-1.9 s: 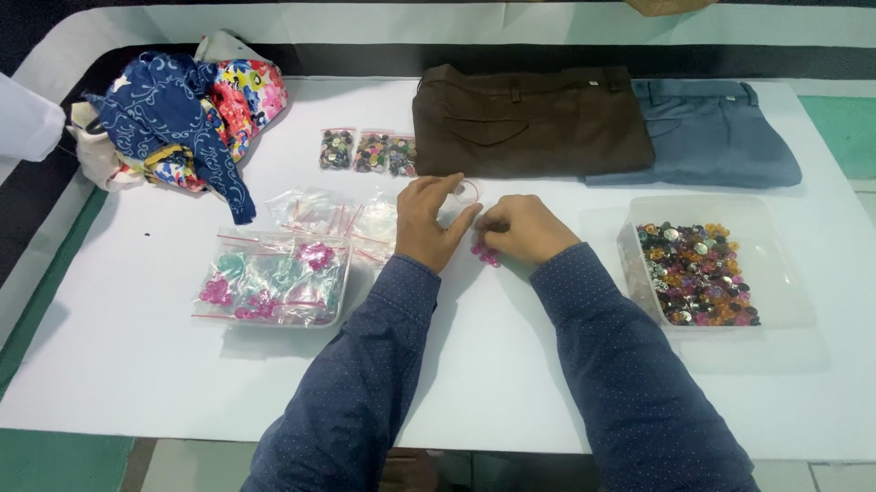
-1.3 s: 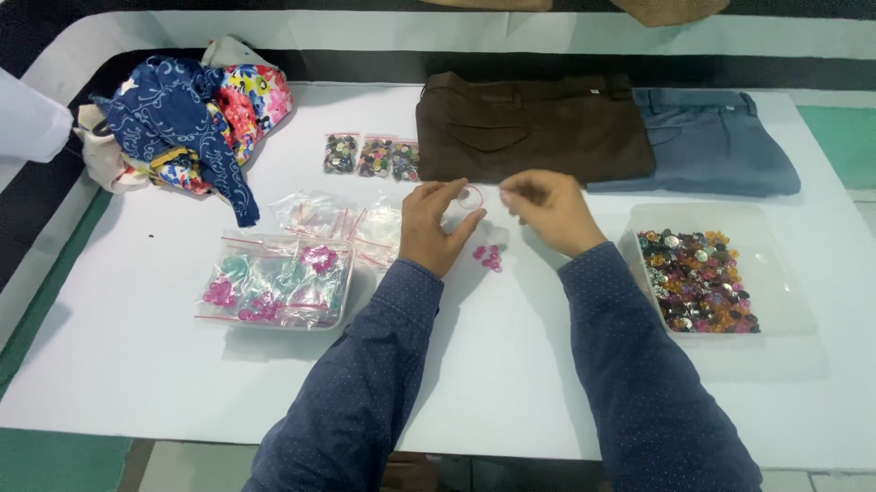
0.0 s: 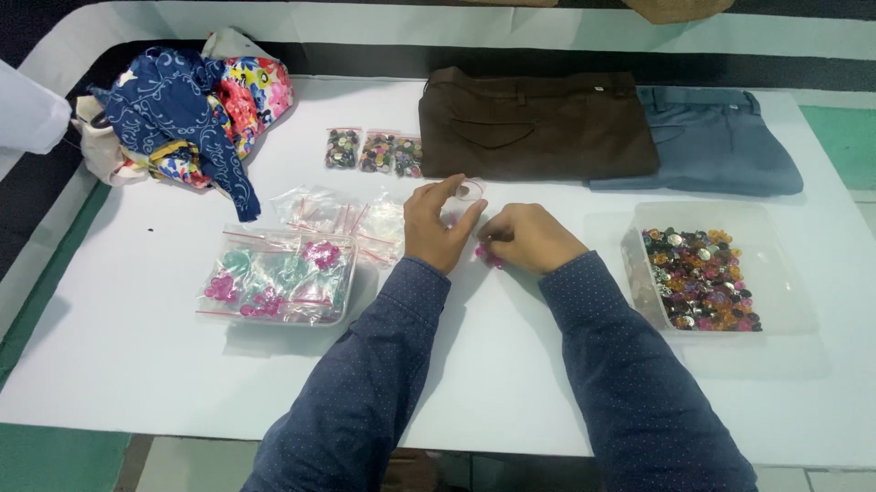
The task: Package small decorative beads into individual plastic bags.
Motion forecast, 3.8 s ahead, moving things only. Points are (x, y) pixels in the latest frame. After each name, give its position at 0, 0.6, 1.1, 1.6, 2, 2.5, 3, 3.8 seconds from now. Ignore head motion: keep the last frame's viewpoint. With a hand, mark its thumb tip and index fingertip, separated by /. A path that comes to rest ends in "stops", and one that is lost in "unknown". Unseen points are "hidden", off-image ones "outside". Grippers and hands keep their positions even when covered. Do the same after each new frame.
bunch of pink beads: (486, 254) (491, 256) (491, 256) (496, 256) (496, 263) (452, 220) stops
right hand: (488, 249)/(478, 238) (499, 215)/(494, 206) (507, 180)/(503, 169) (504, 250)/(479, 237) (502, 258)/(481, 252) (504, 231)/(493, 219) (511, 185)/(504, 172) (494, 254)/(488, 246)

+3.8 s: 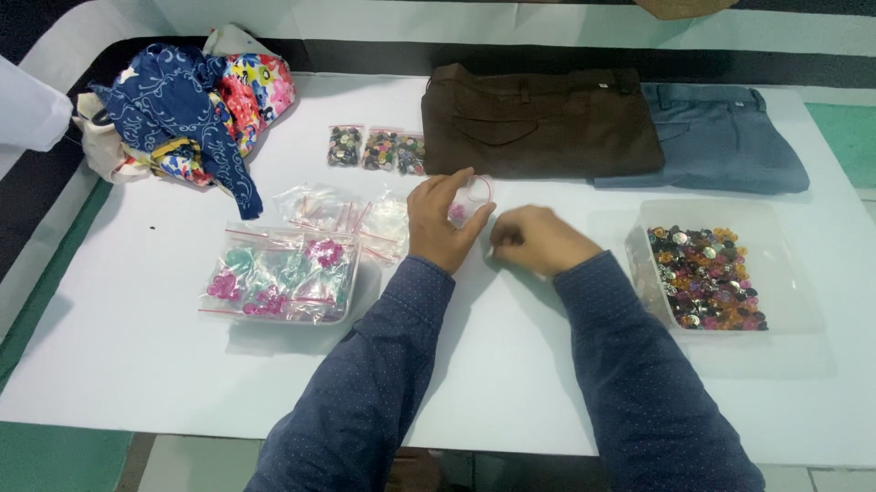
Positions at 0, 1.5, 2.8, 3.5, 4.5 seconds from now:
small clear zip bag: (469, 200) (503, 221) (487, 215) (501, 216) (315, 240)
bunch of pink beads: (457, 213) (514, 230) (489, 212) hidden (318, 223)
left hand: (491, 207)/(470, 170) (483, 207)/(476, 197) (470, 218)/(469, 201) (487, 217)/(492, 200) (274, 316)/(263, 288)
right hand: (498, 253)/(492, 245) (510, 208)/(494, 201) (496, 229)/(486, 202) (492, 220)/(480, 217) (292, 251)/(294, 210)

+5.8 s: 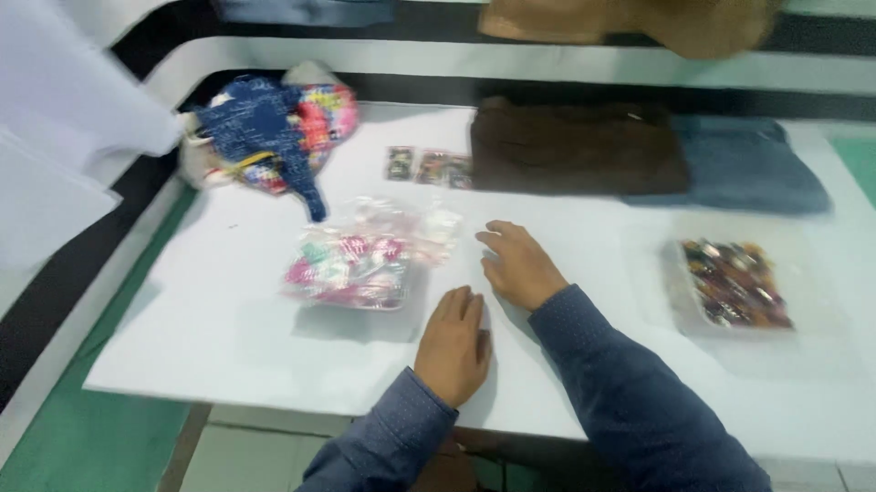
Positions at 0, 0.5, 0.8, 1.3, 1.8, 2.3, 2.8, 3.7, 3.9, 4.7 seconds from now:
left hand: (484, 333)/(480, 295) (629, 315)/(632, 289) (709, 287)/(719, 274) (724, 301)/(735, 292) (716, 280)/(716, 277) (715, 289)/(720, 274) (695, 265)/(702, 262) (732, 256)/(738, 249) (715, 260)/(723, 251) (708, 260)/(715, 252)
right hand: (487, 260)/(479, 236) (649, 284)/(635, 271) (778, 289)/(765, 271) (802, 307)/(781, 314) (760, 291)/(749, 305) (767, 297)/(741, 271) (741, 260)/(725, 251) (755, 249)/(737, 250) (748, 292)/(742, 279) (743, 259)/(733, 243)

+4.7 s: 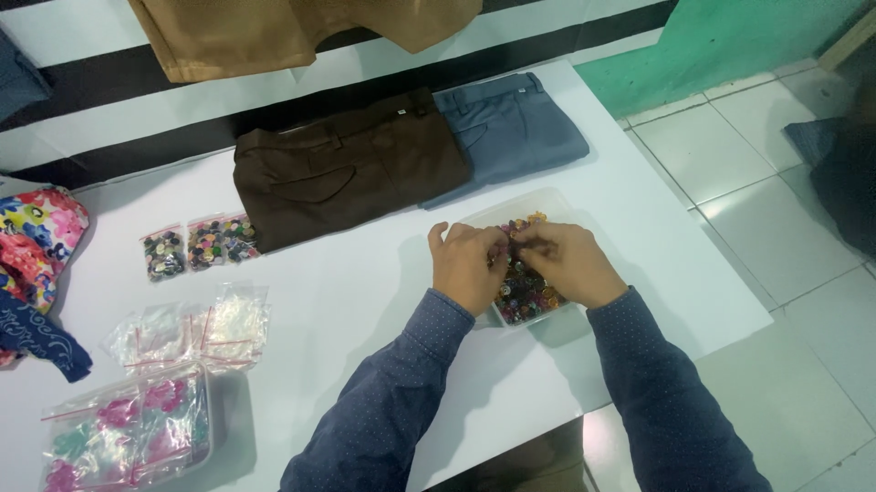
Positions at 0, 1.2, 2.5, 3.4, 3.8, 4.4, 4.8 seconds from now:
pink bead: hidden (373, 289) hidden hidden (339, 296) stops
left hand: (499, 258)/(502, 247) (375, 296)/(371, 285) (337, 302)/(343, 291) stops
right hand: (522, 252)/(513, 235) (374, 283)/(370, 273) (348, 295)/(347, 292) (354, 306)/(339, 296) (349, 304)/(344, 294) (355, 306)/(345, 296) (359, 297)/(346, 288)

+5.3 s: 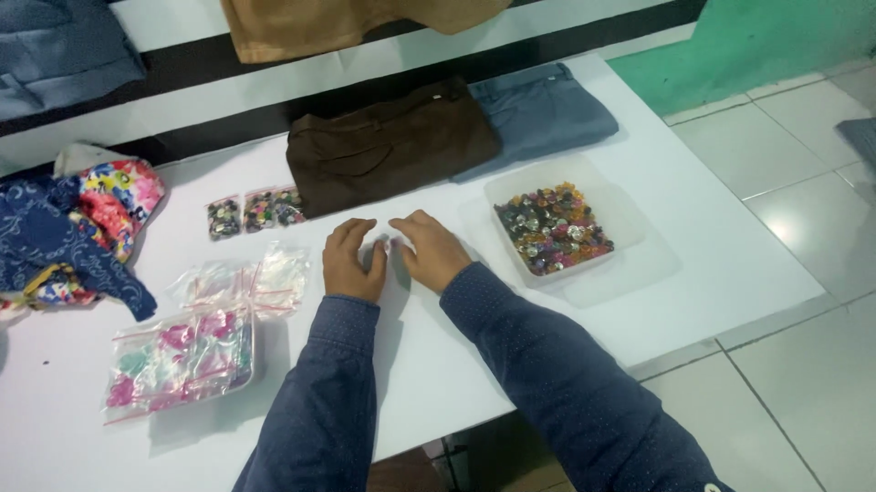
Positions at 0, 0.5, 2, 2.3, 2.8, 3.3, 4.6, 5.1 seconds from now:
left hand: (378, 243)/(375, 222) (450, 259)/(453, 229) (523, 201)/(545, 192) (528, 205)/(546, 192) (547, 201)/(555, 196) (522, 202)/(526, 199) (520, 205)/(525, 205) (521, 210)/(528, 207)
right hand: (404, 246)/(388, 225) (556, 217)/(548, 200) (564, 224)/(553, 211) (570, 204)/(559, 192) (557, 199)/(553, 174) (566, 236)/(557, 234) (558, 219)/(549, 214) (571, 202)/(555, 190)

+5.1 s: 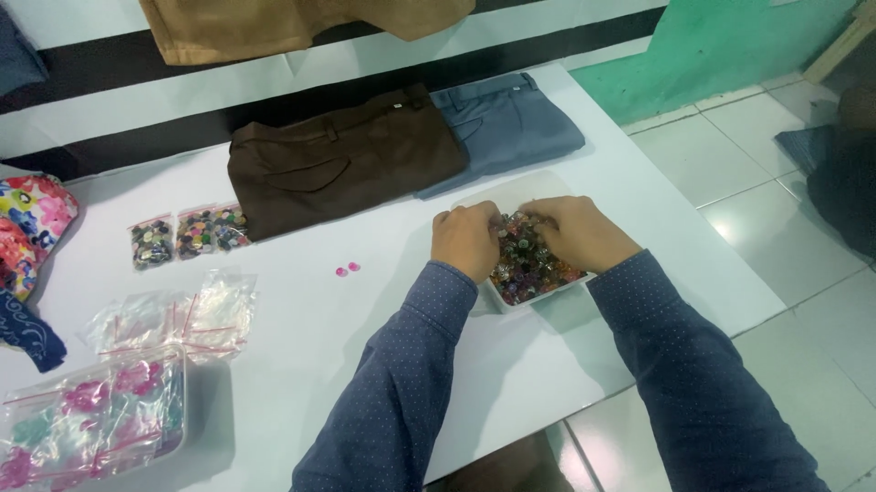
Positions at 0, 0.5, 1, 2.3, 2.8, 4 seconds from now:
pink bead: hidden hidden hidden (489, 210) (384, 258) (331, 288)
pink bead: hidden hidden hidden (499, 213) (382, 255) (334, 288)
left hand: (489, 231)/(496, 227) (489, 235)/(499, 233) (494, 232)/(503, 229) (495, 221)/(496, 204) (386, 267)/(384, 259) (325, 298)/(326, 287)
right hand: (541, 224)/(524, 211) (528, 234)/(516, 233) (532, 230)/(515, 217) (507, 219)/(497, 209) (388, 261)/(379, 254) (341, 287)/(337, 281)

